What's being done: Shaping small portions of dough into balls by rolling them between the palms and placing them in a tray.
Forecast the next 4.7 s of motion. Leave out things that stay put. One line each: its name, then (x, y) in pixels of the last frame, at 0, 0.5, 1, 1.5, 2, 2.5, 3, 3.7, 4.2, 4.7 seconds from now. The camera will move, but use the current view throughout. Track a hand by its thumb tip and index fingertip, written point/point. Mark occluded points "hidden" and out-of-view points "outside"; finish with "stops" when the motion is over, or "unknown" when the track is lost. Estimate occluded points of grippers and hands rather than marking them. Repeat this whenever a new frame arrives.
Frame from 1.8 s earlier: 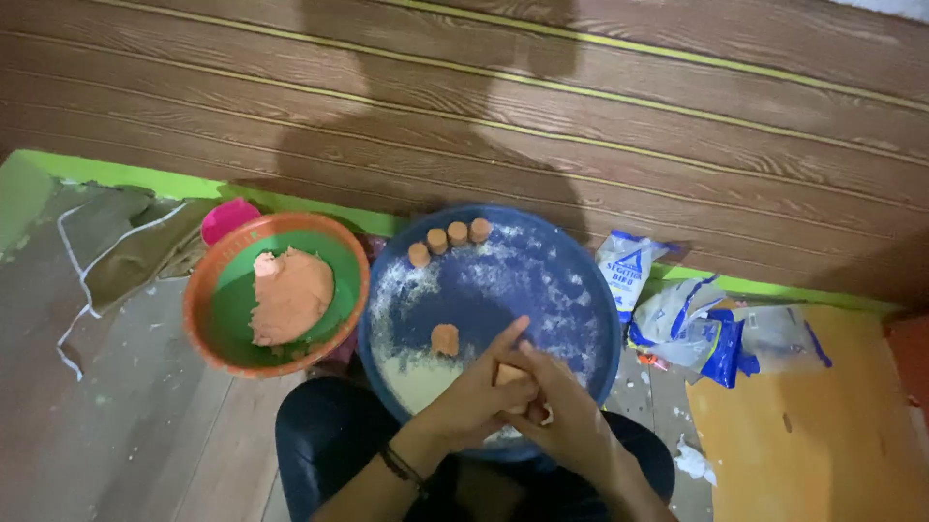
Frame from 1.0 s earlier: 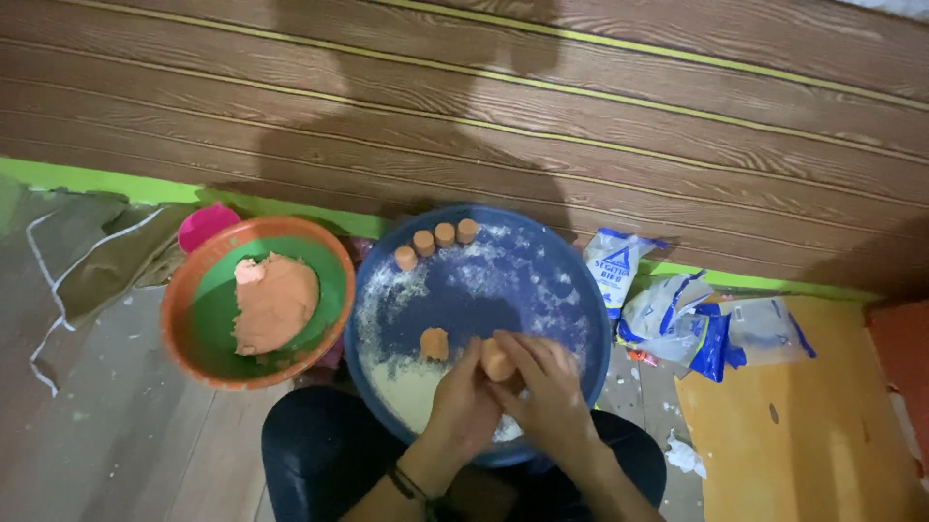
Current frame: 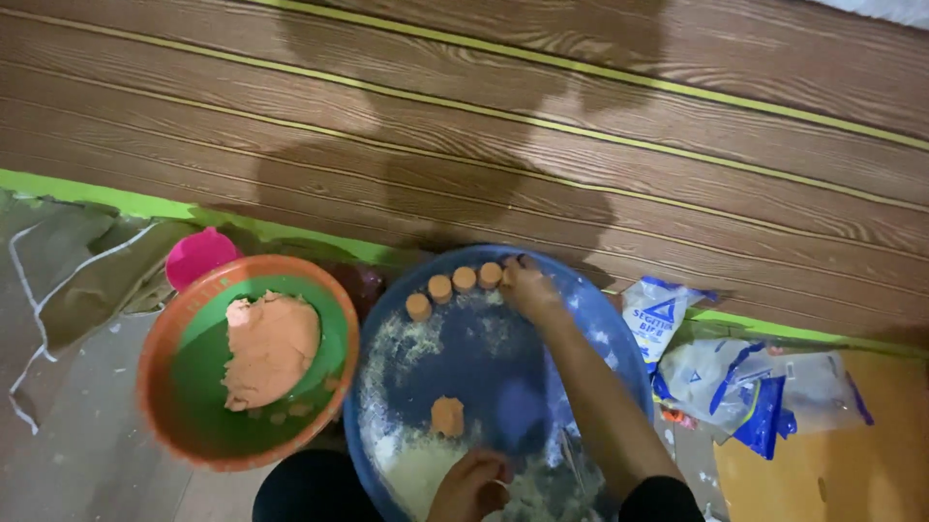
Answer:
orange dough portion: (447, 416) (447, 416) (489, 457) (541, 509) outside (576, 499) (534, 424) (511, 411) (491, 398) (472, 387)
left hand: (491, 466)/(499, 463) (493, 471)/(503, 471) (452, 415)/(460, 400) (549, 482)/(560, 456) (551, 507)/outside (542, 500)/(575, 479) (534, 453)/(531, 398) (497, 401)/(509, 409) (501, 401)/(496, 382) (478, 385)/(475, 373)
right hand: (505, 285)/(508, 266) (508, 286)/(517, 264) (522, 418)/(523, 387) (565, 479)/(563, 431) outside/(566, 495) (579, 489)/(582, 443) (542, 384)/(519, 372) (512, 416)/(510, 404) (504, 402)/(501, 386) (578, 388)/(578, 376)

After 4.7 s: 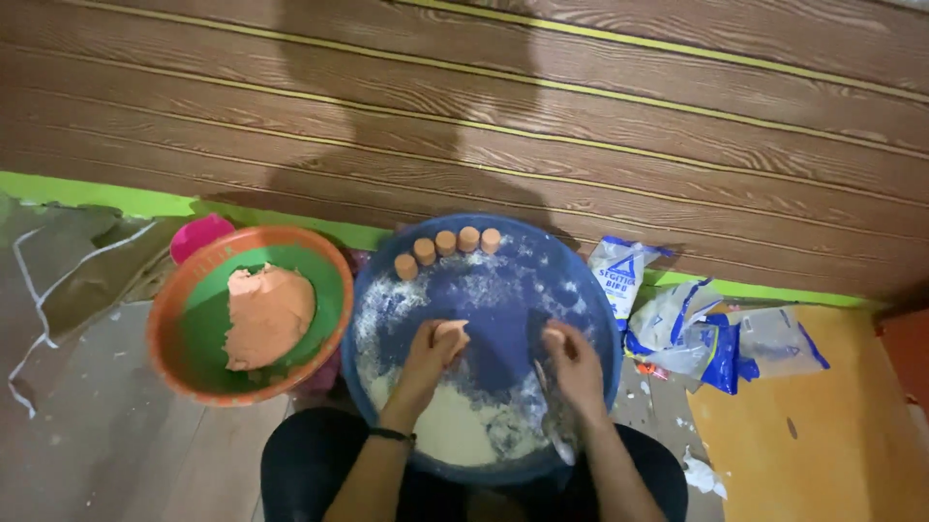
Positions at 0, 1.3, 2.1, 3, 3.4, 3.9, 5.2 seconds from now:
orange dough portion: (453, 334) hidden hidden (461, 348) (475, 353) stops
small orange dough scrap: (553, 335) (559, 370) stops
left hand: (458, 332)/(456, 326) (491, 345)/(505, 357) (549, 344)/(551, 342) (451, 342)/(449, 339) (465, 345)/(461, 344) (479, 338)/(466, 339) (488, 403)/(496, 360)
right hand: (548, 334)/(550, 327) (485, 341)/(486, 338) (456, 303)/(481, 271) (545, 365)/(547, 339) (479, 349)/(488, 334) (486, 357)/(485, 350) (523, 366)/(510, 360)

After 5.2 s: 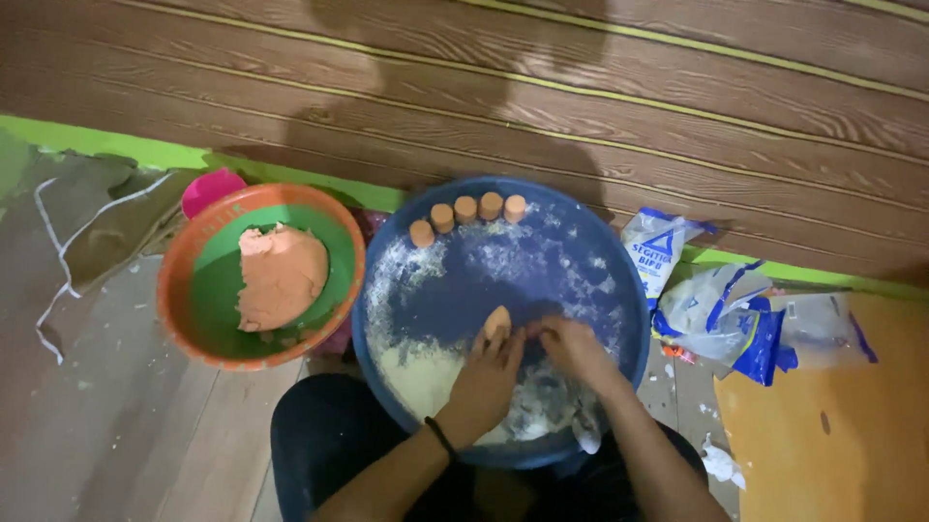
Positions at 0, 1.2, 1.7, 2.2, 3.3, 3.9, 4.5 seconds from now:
orange dough portion: (498, 323) (508, 340) (490, 334) (498, 324) (497, 329) (502, 330) (501, 316)
left hand: (509, 375)/(520, 332) (517, 341)/(512, 335) (481, 332)/(482, 325) (480, 337)/(492, 317) (499, 313)/(495, 331) (499, 312)/(485, 321) (503, 336)/(500, 323)
right hand: (547, 338)/(534, 332) (521, 260)/(521, 264) (489, 287)/(494, 275) (505, 259)/(511, 241) (496, 262)/(504, 259) (525, 286)/(522, 282) (511, 269)/(519, 243)

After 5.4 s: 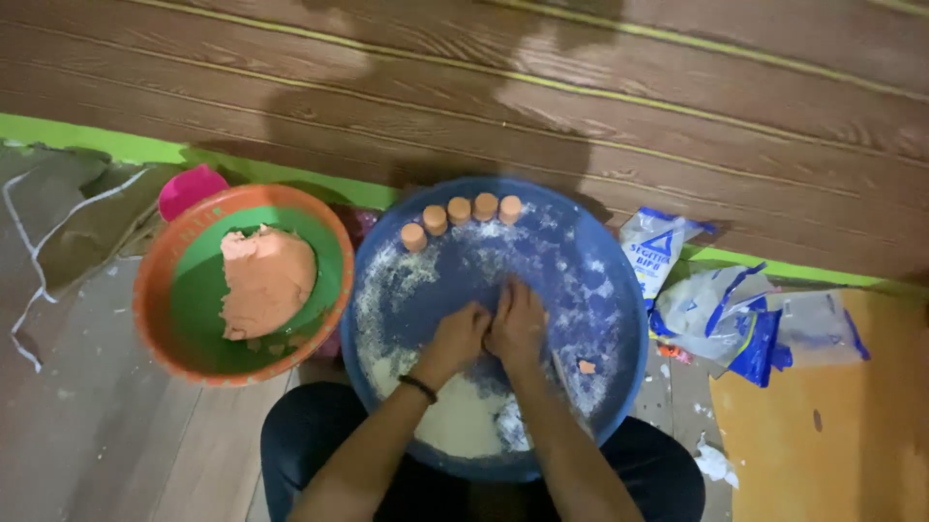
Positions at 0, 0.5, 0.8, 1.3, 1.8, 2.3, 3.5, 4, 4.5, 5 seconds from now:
orange dough portion: (488, 339) (498, 342) (504, 343) (495, 339) (490, 333) (503, 341) (502, 321) (491, 336) (486, 333) (500, 347)
left hand: (484, 321)/(484, 320) (488, 350)/(484, 339) (487, 350)/(484, 353) (484, 320)/(478, 331) (485, 354)/(487, 328) (500, 366)/(492, 347) (487, 342)/(492, 320) (486, 327)/(477, 340) (490, 348)/(483, 324) (492, 356)/(491, 361)
right hand: (496, 284)/(501, 276) (499, 262)/(500, 242) (544, 255)/(534, 251) (513, 291)/(509, 281) (497, 266)/(504, 253) (533, 260)/(533, 250) (523, 252)/(540, 237) (508, 298)/(510, 286) (497, 274)/(507, 245) (538, 248)/(526, 242)

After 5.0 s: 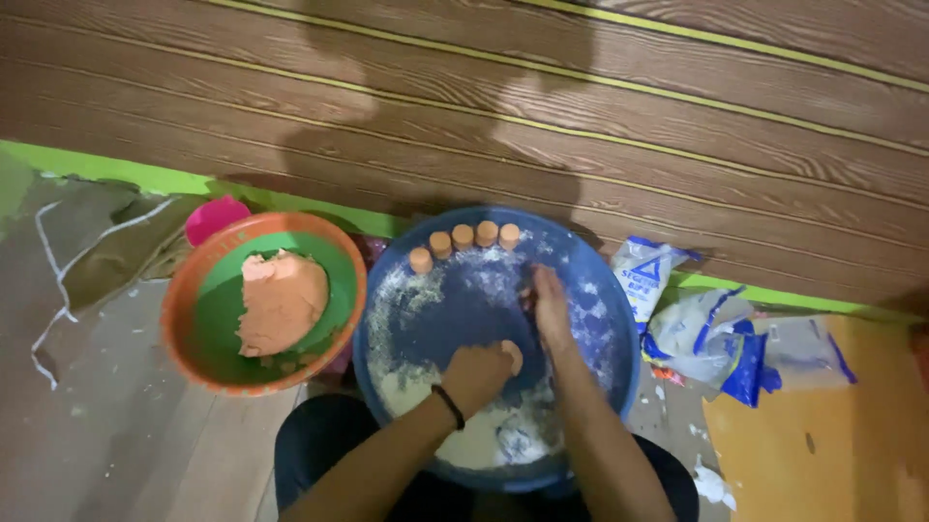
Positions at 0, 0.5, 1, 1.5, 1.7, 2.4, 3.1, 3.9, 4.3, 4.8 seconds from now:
left hand: (502, 364)/(501, 370) (495, 322)/(491, 331) (500, 354)/(494, 332) (518, 382)/(510, 378) (499, 345)/(497, 336) (507, 363)/(502, 356) (492, 329)/(489, 339) (515, 352)/(500, 354) (495, 342)/(493, 357) (501, 373)/(505, 327)
right hand: (543, 270)/(533, 265) (510, 313)/(515, 301) (513, 291)/(519, 262) (537, 295)/(532, 289) (522, 314)/(518, 303) (512, 288)/(517, 269) (513, 313)/(519, 307) (541, 282)/(544, 274) (523, 319)/(528, 305) (515, 289)/(525, 267)

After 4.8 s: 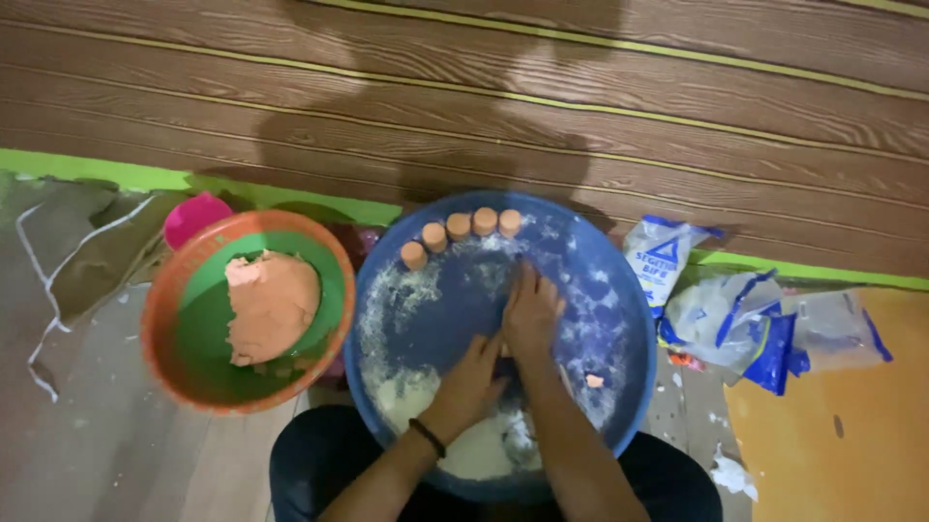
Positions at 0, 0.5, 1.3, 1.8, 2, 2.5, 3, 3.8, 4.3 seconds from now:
orange dough portion: (504, 349) (504, 355) (492, 351) (487, 355) (493, 356) (523, 351) (521, 353) (516, 357) (500, 348)
left hand: (503, 382)/(504, 331) (483, 365)/(482, 352) (486, 352)/(478, 349) (482, 356)/(479, 356) (488, 359)/(485, 363) (530, 341)/(514, 358) (499, 323)/(502, 308) (525, 358)/(503, 371) (488, 351)/(498, 332)
right hand: (515, 286)/(525, 260) (576, 358)/(582, 341) (501, 371)/(502, 366) (497, 296)/(504, 273) (500, 290)/(517, 258) (540, 309)/(545, 293) (518, 291)/(523, 276) (538, 292)/(534, 281) (511, 298)/(526, 282)

